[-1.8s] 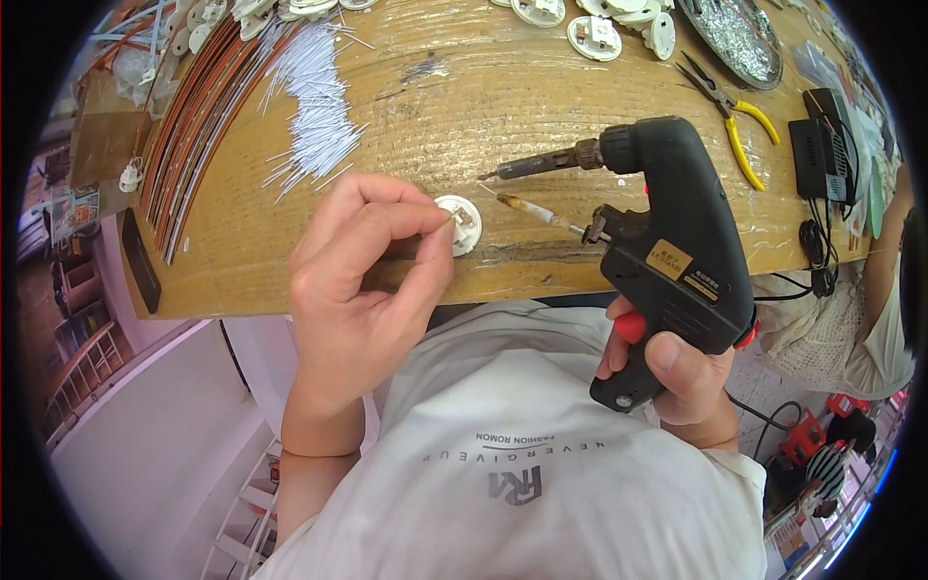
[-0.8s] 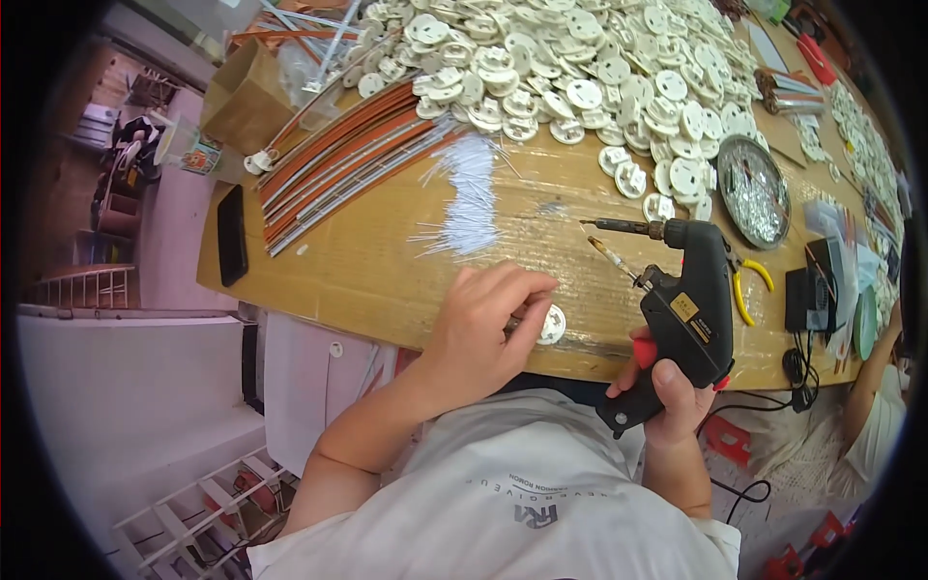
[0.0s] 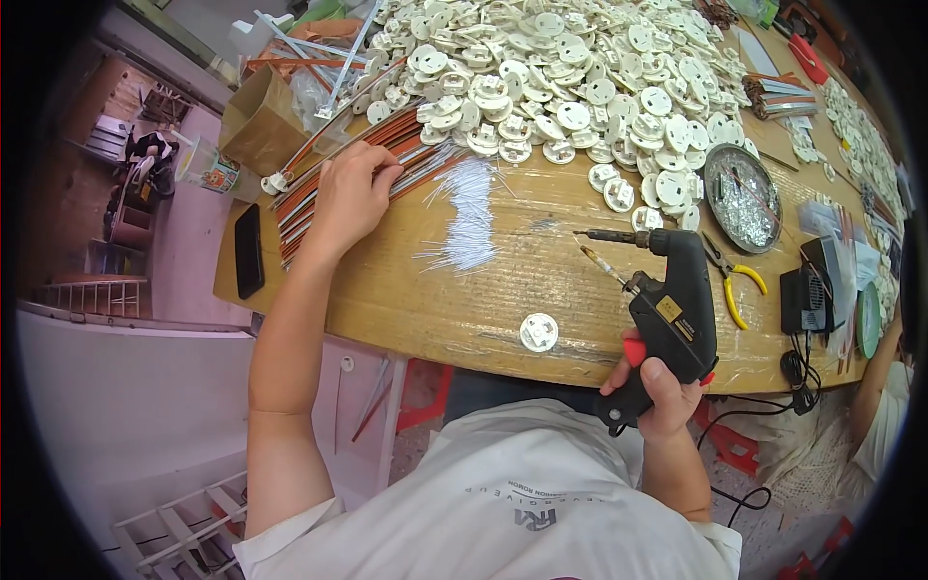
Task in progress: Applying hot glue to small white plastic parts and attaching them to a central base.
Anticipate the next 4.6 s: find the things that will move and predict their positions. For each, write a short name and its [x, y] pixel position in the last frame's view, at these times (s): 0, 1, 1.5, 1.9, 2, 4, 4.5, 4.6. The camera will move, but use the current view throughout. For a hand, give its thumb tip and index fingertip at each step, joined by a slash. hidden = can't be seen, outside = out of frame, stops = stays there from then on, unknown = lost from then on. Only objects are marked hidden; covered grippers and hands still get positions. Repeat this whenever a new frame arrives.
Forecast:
black soldering gun: [676, 302] [663, 303] [642, 342] [684, 363] [666, 405] [639, 432] [663, 424] [664, 422]
thin LED strip: hidden [544, 378] [527, 389] [522, 365] stops
left hand: [395, 170]/[388, 163] [519, 385]/[533, 368] [538, 394]/[542, 383] [520, 366]/[521, 359] [521, 363]/[526, 360] stops
right hand: [645, 366]/[639, 320] [584, 369]/[599, 319] [564, 395]/[574, 359] [630, 426]/[635, 378] [631, 439]/[635, 421] [624, 451]/[632, 429] [633, 443]/[636, 421] [631, 447]/[636, 424]

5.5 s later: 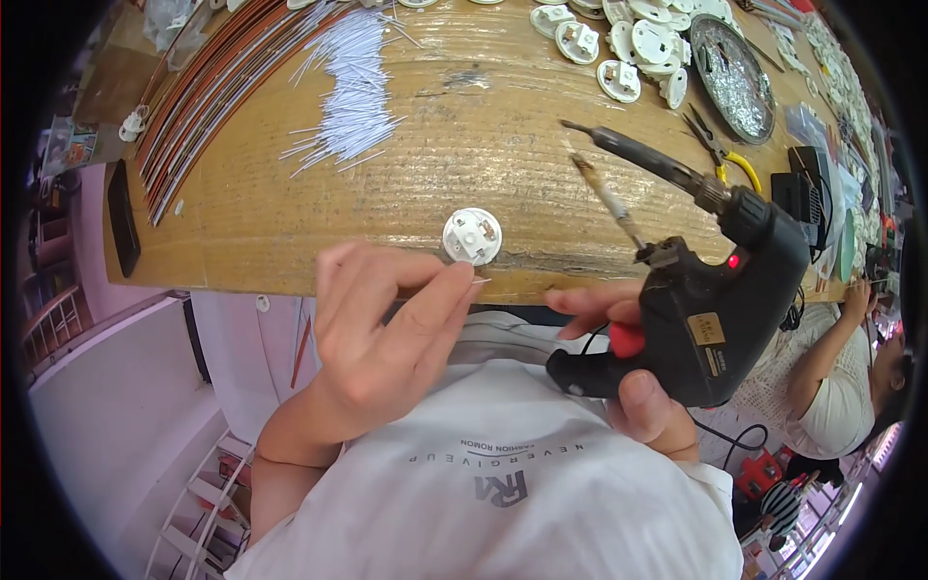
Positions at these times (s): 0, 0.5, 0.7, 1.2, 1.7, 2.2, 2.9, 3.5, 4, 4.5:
black soldering gun: [728, 307] [639, 260] [661, 231] [640, 207] [649, 205] [645, 206] [630, 307] [610, 304] [608, 306] [639, 305]
thin LED strip: [464, 287] [460, 276] [456, 287] [447, 315] [438, 344] [440, 353] [433, 334] stops
left hand: [455, 291]/[462, 272] [462, 279]/[467, 267] [449, 267]/[452, 259] [454, 257]/[456, 250] [454, 257]/[458, 247] [450, 258]/[457, 250] stops
right hand: [627, 383]/[589, 303] [568, 377]/[523, 250] [591, 347]/[554, 219] [586, 311]/[552, 216] [602, 301]/[565, 231] [595, 305]/[560, 226] [596, 388]/[583, 356] [581, 385]/[578, 368] [578, 386]/[576, 371] [596, 389]/[589, 360]

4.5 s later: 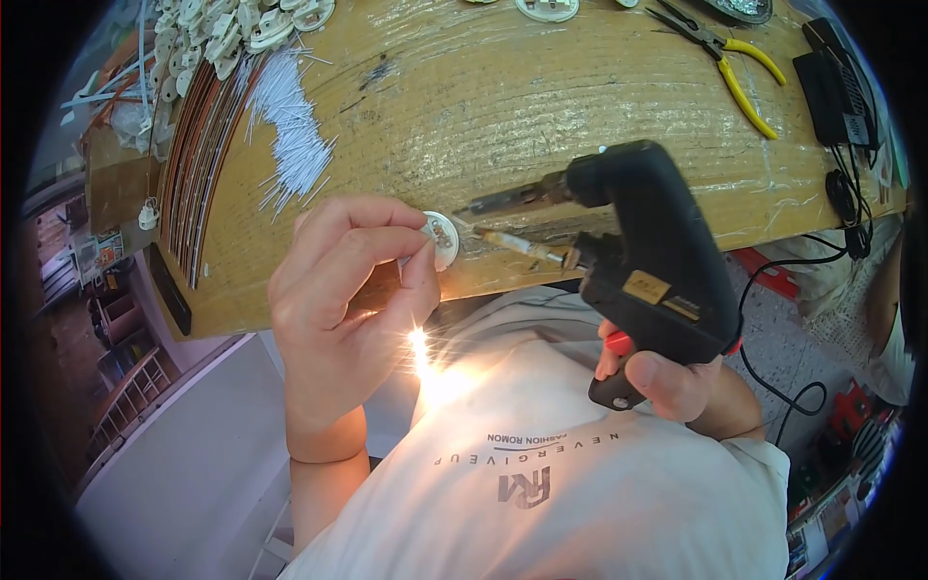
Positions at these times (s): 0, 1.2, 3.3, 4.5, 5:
black soldering gun: [664, 258] [745, 196] [699, 54] [730, 50] [716, 69]
round white plastic base: [438, 239] [292, 330] [331, 330] hidden hidden
thin LED strip: [418, 341] [279, 368] [336, 383] hidden hidden
left hand: [418, 261]/[419, 248] [268, 336]/[264, 329] [333, 326]/[329, 329] outside [286, 69]/[265, 63]
right hand: [625, 368]/[611, 334] [683, 338]/[634, 256] [701, 193]/[596, 134] [710, 151]/[630, 102] [686, 167]/[619, 114]

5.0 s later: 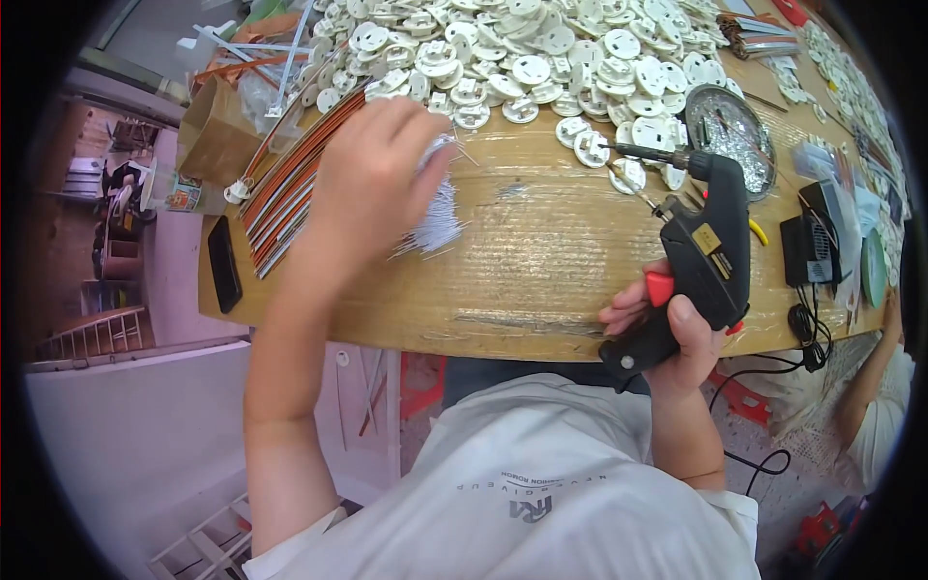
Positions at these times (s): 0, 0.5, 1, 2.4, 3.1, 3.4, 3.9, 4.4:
black soldering gun: [713, 239] [707, 238] [711, 241] [704, 240] [708, 239] [709, 239] [677, 314] [656, 318]
round white plastic base: hidden [438, 109] [506, 295] stops
short white wire: hidden hidden hidden hidden [432, 244] [427, 245] [492, 295] [495, 296]
left hand: [453, 156]/[443, 144] [447, 115]/[441, 92] [526, 315]/[516, 278] [432, 245]/[431, 237] [421, 245]/[414, 243] [417, 247]/[407, 247] [474, 304]/[479, 292] [482, 308]/[478, 295]
right hand: [682, 299]/[648, 260] [673, 296]/[641, 258] [677, 301]/[643, 265] [671, 301]/[641, 264] [674, 301]/[643, 262] [674, 302]/[645, 262] [632, 387]/[645, 306] [627, 393]/[636, 363]

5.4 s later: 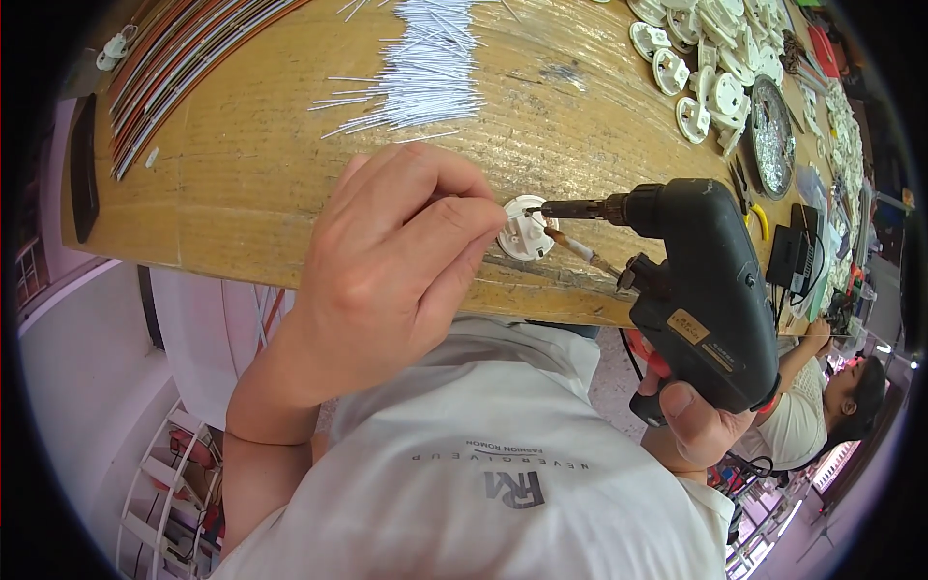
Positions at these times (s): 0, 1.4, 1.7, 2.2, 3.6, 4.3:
black soldering gun: [710, 293] [748, 269] [737, 241] [693, 222] [718, 221] [730, 238]
round white plastic base: [526, 228] [526, 228] [526, 228] [527, 230] [502, 222] [484, 223]
short white wire: [510, 217] [504, 218] [503, 221] [490, 226] [520, 210] [516, 209]
left hand: [475, 228]/[488, 219] [466, 229]/[487, 222] [468, 228]/[485, 218] [461, 242]/[470, 232] [511, 224]/[513, 218] [503, 218]/[504, 212]
right hand: [667, 385]/[676, 334] [688, 371]/[690, 268] [701, 338]/[620, 261] [661, 326]/[586, 244] [677, 313]/[622, 225] [707, 319]/[631, 231]

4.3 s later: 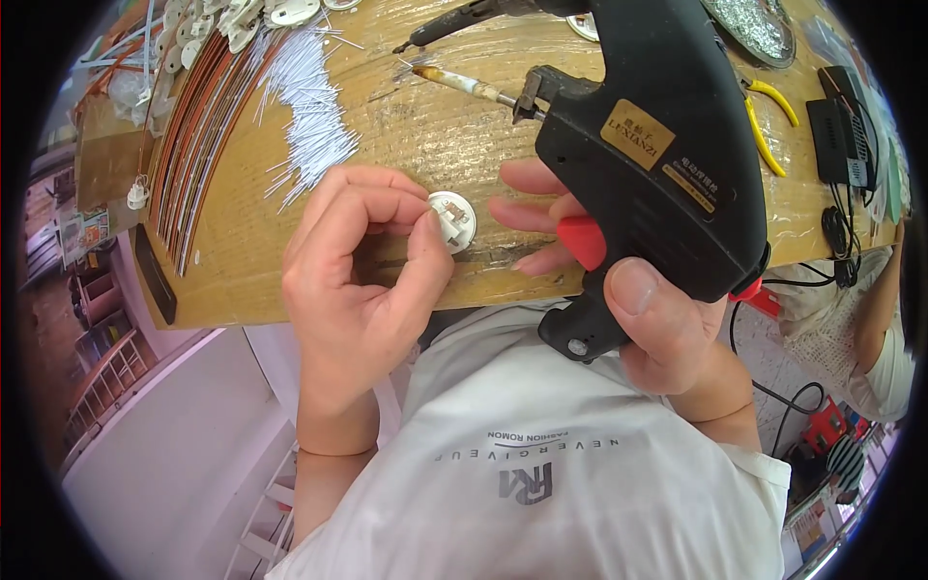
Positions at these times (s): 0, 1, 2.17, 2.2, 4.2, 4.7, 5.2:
black soldering gun: [667, 138] [664, 230] [653, 236] [653, 237] [658, 230] [696, 216] [698, 214]
right hand: [624, 274]/[548, 183] [647, 353]/[624, 292] [642, 359]/[628, 307] [642, 359]/[629, 308] [649, 354]/[637, 279] [671, 339]/[646, 260] [673, 333]/[647, 248]

